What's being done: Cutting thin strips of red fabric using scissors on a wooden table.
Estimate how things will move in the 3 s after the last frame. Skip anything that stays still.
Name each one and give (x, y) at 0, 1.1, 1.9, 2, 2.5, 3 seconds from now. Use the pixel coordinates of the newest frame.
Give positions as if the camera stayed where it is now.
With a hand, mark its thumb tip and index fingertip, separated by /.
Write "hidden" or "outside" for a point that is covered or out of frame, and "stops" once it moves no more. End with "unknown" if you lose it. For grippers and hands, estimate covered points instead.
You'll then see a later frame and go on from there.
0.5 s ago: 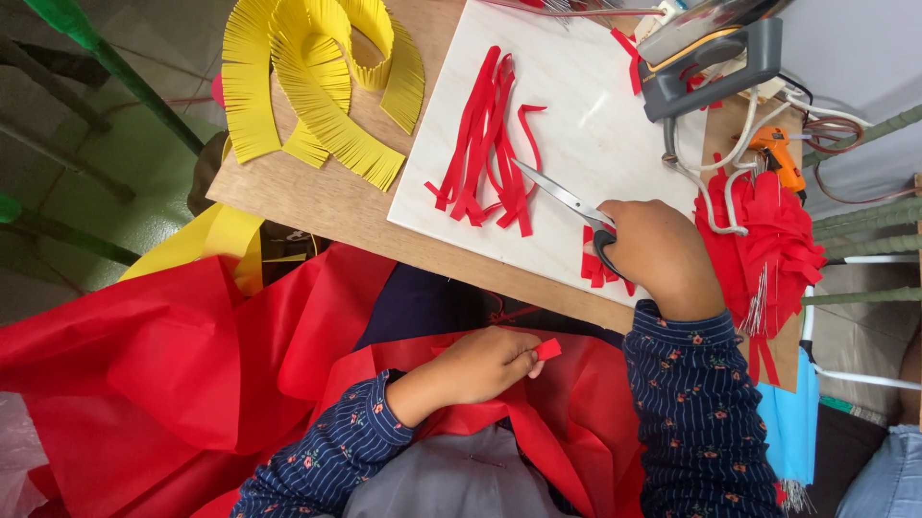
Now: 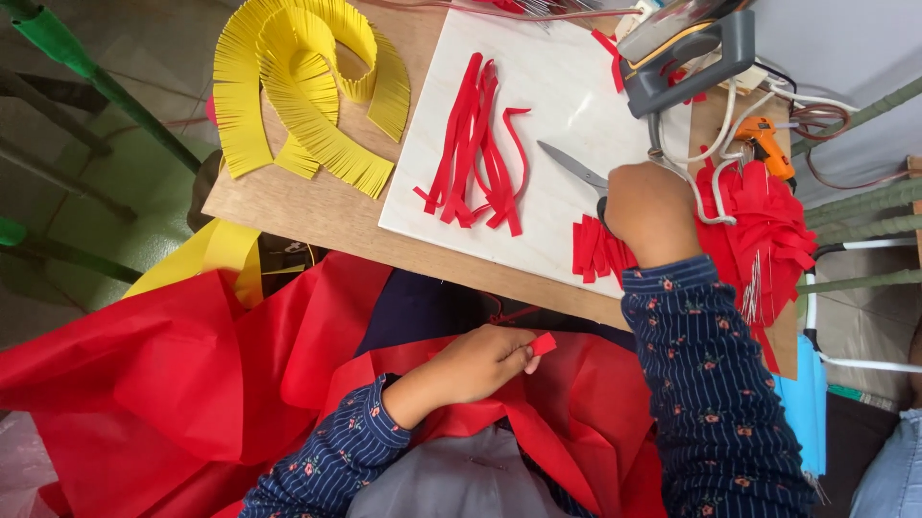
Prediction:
black-handled scissors: (594, 180) (587, 153) (710, 293) (718, 302) (705, 311) (687, 308)
folded red fabric strip: (543, 344) (536, 318) (595, 302) (598, 304) (590, 311) (591, 290)
left hand: (529, 347)/(530, 372) (526, 324)/(533, 348) (582, 316)/(601, 321) (589, 317)/(608, 316) (599, 293)/(618, 316) (588, 300)/(598, 322)
right hand: (628, 203)/(624, 198) (619, 173)/(618, 177) (611, 298)/(652, 299) (618, 298)/(661, 301) (607, 301)/(648, 309) (594, 294)/(634, 302)

